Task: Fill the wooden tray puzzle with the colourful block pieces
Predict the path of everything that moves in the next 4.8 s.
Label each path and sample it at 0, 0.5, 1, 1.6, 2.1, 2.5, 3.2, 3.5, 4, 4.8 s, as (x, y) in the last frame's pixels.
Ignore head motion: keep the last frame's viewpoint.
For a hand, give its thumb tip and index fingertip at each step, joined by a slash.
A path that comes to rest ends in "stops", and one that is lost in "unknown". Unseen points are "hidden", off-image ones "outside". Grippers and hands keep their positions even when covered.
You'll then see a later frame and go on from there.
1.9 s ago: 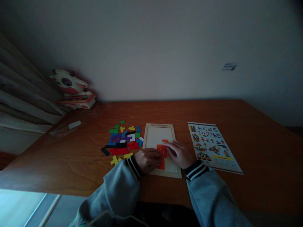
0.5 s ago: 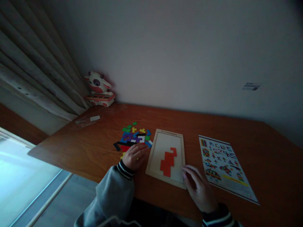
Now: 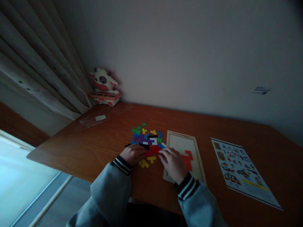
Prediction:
red block: (149, 153) hidden hidden (180, 176) (181, 177) (181, 177) (179, 177) stops
red block: (155, 149) (153, 147) (155, 146) (199, 164) (199, 176) (200, 175) (188, 176) (189, 179) (197, 180) (199, 180)
left hand: (147, 155)/(148, 152) (150, 156)/(153, 153) (155, 159)/(159, 157) (176, 180)/(181, 178) (181, 185)/(184, 182) (182, 187)/(184, 181) (182, 189)/(184, 180) (182, 190)/(185, 181) (171, 175)/(175, 171) (156, 165)/(158, 160)
right hand: (160, 155)/(158, 153) (154, 149)/(152, 146) (154, 148)/(153, 145) (203, 170)/(199, 165) (202, 182)/(197, 176) (204, 181)/(199, 175) (197, 186)/(192, 181) (196, 187)/(191, 182) (200, 186)/(196, 180) (201, 185)/(196, 179)

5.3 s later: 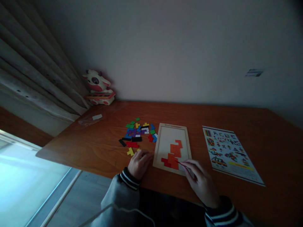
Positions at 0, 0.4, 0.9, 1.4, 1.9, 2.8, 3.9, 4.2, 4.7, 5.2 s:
red block: (182, 164) (182, 163) (182, 162) (183, 162) (183, 163) (197, 158) stops
yellow block: (152, 152) (156, 155) (159, 158) (161, 161) (162, 163) (164, 164) hidden hidden (162, 164) (163, 164)
left hand: (150, 156)/(153, 153) (154, 157)/(158, 152) (153, 159)/(159, 153) (154, 162)/(161, 157) (155, 169)/(162, 164) (157, 169)/(165, 166) stops
right hand: (185, 169)/(181, 163) (186, 168)/(182, 163) (186, 167)/(182, 162) (186, 168)/(182, 163) (186, 167)/(182, 162) (187, 169)/(181, 160) (179, 170)/(175, 159) (179, 171)/(175, 165) (179, 172)/(174, 167) (175, 167)/(171, 160)

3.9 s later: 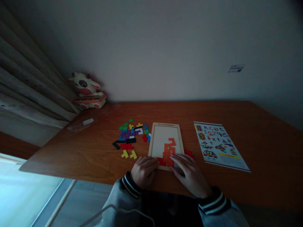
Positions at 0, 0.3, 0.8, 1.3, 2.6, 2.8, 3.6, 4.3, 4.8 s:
left hand: (153, 168)/(161, 165) (153, 168)/(161, 165) (152, 169)/(160, 165) (152, 168)/(160, 165) (152, 159)/(155, 155) (152, 160)/(156, 156) (166, 165)/(172, 156) (167, 166)/(173, 159) (168, 165)/(172, 160)
right hand: (174, 167)/(170, 157) (174, 168)/(169, 162) (174, 169)/(169, 165) (170, 165)/(166, 158) (173, 166)/(169, 165) (173, 166)/(169, 164) (173, 167)/(169, 166) (173, 166)/(169, 163) (177, 155)/(173, 145)

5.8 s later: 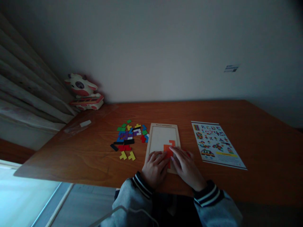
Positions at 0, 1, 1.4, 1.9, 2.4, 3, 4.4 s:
red block: hidden hidden (189, 157) (190, 157) (167, 157) (150, 157) (151, 157)
left hand: (167, 166)/(172, 159) (144, 159)/(147, 153) (146, 161)/(149, 155) (146, 161)/(150, 156) (146, 162)/(150, 157) (146, 161)/(150, 156) (130, 154)/(132, 150)
right hand: (173, 158)/(170, 149) (185, 160)/(182, 152) (186, 160)/(187, 152) (188, 161)/(190, 153) (171, 162)/(169, 155) (153, 158)/(150, 155) (182, 162)/(180, 157)

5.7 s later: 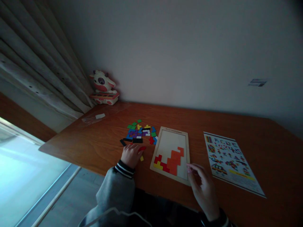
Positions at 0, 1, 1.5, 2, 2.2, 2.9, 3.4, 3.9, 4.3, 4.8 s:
red block: (142, 148) (160, 150) (160, 153) stops
red block: (130, 146) (130, 146) (130, 146) (130, 146) (130, 146) (132, 148) (134, 148) (141, 143) (137, 138) (150, 142)
red block: (151, 141) (151, 141) (151, 141) (151, 141) (151, 141) (151, 141) (149, 141) (149, 142) (147, 141) (169, 135)
left hand: (142, 149)/(142, 147) (158, 151)/(160, 150) (157, 156)/(162, 152) (157, 157)/(163, 153) (147, 151)/(151, 147) (135, 150)/(132, 143) (137, 151)/(135, 144) (142, 145)/(142, 138) (138, 141)/(137, 136) (151, 146)/(152, 142)
right hand: (189, 170)/(187, 165) (189, 171)/(187, 166) (189, 170)/(186, 166) (189, 170)/(186, 166) (189, 171)/(187, 166) (150, 144)/(148, 138) (149, 145)/(148, 136) (147, 147)/(145, 137) (145, 148)/(144, 137) (164, 137)/(164, 133)

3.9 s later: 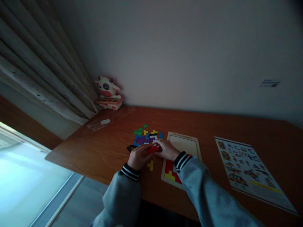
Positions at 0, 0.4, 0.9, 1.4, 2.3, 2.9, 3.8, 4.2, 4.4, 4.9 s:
red block: (150, 150) (146, 145) (160, 150) (172, 154) (171, 156) stops
red block: (158, 149) (156, 147) (180, 142) (189, 148) (173, 144) (170, 145) (172, 150) stops
left hand: (152, 153)/(151, 145) (147, 149)/(146, 143) (161, 154)/(162, 150) (172, 158)/(175, 156) (171, 160)/(172, 159) (166, 152)/(170, 150) (170, 159)/(172, 156) (172, 162)/(174, 158) (176, 175)/(175, 160) (172, 163)/(174, 161)
right hand: (156, 154)/(153, 144) (154, 155)/(152, 144) (174, 144)/(174, 139) (188, 148)/(186, 142) (174, 142)/(173, 139) (175, 144)/(173, 144) (177, 146)/(173, 145) (192, 162)/(187, 158) (190, 187)/(189, 172) (189, 192)/(190, 175)

